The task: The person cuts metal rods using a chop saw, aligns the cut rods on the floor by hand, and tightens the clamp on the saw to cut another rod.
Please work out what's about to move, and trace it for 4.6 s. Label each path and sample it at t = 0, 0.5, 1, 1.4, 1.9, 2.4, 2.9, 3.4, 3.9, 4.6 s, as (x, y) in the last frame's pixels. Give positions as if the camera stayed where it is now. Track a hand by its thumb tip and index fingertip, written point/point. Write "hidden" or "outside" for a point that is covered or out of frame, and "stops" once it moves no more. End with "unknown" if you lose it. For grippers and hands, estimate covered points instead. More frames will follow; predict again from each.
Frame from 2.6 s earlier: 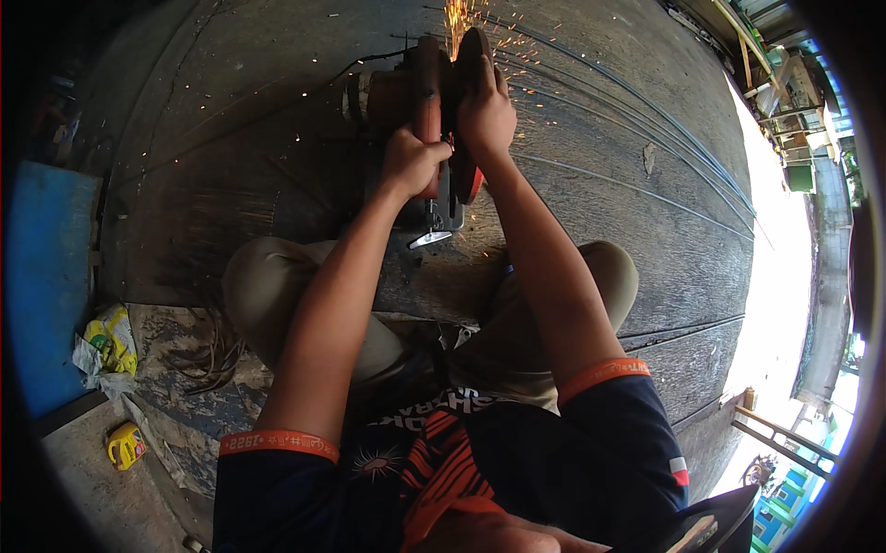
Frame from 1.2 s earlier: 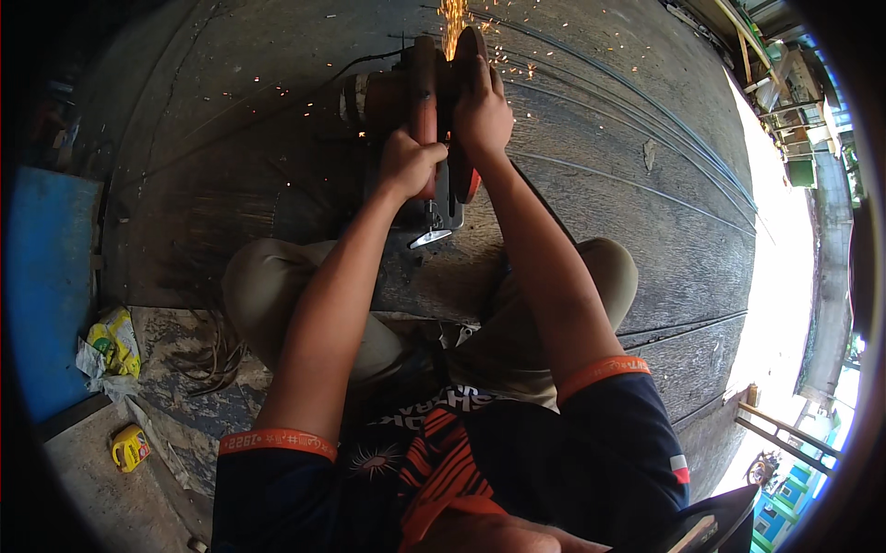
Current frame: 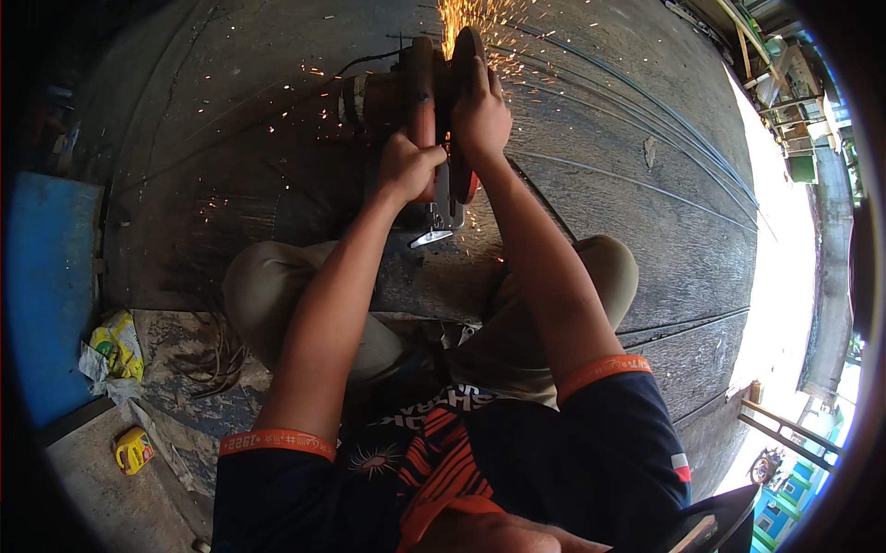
red chop saw: (426, 120) (426, 120) (424, 120) (426, 121) (428, 130) (426, 96) (423, 81) (430, 83) (436, 86) (429, 93)
metal clamp crank handle: (432, 238) (432, 238) (432, 238) (432, 238) (432, 238) (432, 238) (428, 233) (418, 234) (426, 230) (427, 217)
left hand: (441, 152)/(435, 151) (438, 152)/(432, 150) (436, 154)/(430, 142) (439, 159)/(433, 150) (440, 178)/(431, 156) (438, 88)/(431, 91) (458, 51)/(453, 51) (463, 51)/(458, 55) (467, 43)/(462, 54) (444, 54)/(440, 58)
right hand: (468, 89)/(479, 59) (463, 86)/(476, 62) (466, 94)/(477, 62) (469, 96)/(479, 63) (471, 116)/(483, 85) (431, 253)/(433, 249) (426, 243)/(428, 235) (404, 275)/(417, 251) (406, 264)/(421, 245) (401, 275)/(418, 239)

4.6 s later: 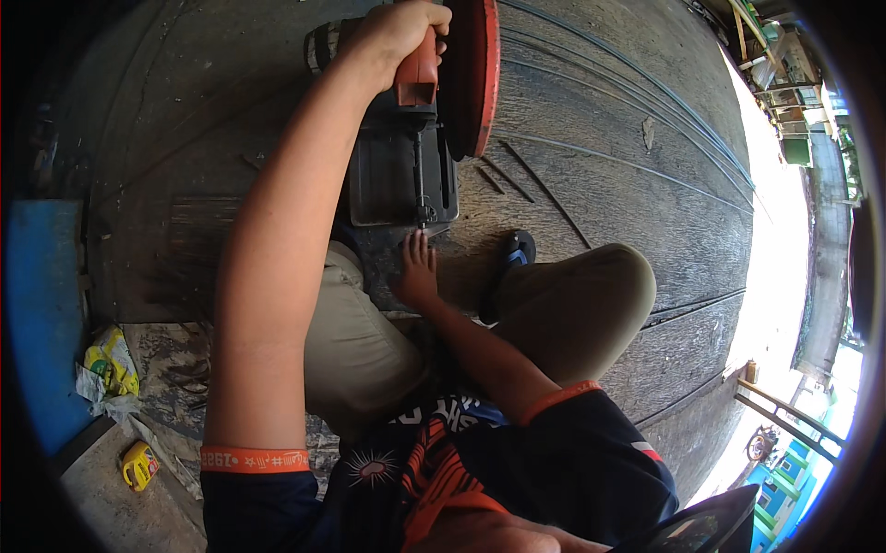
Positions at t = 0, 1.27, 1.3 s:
metal clamp crank handle: (424, 220) (428, 236) (429, 237)
right hand: (395, 271)/(412, 233) (405, 264)/(425, 241) (410, 252)/(436, 233)

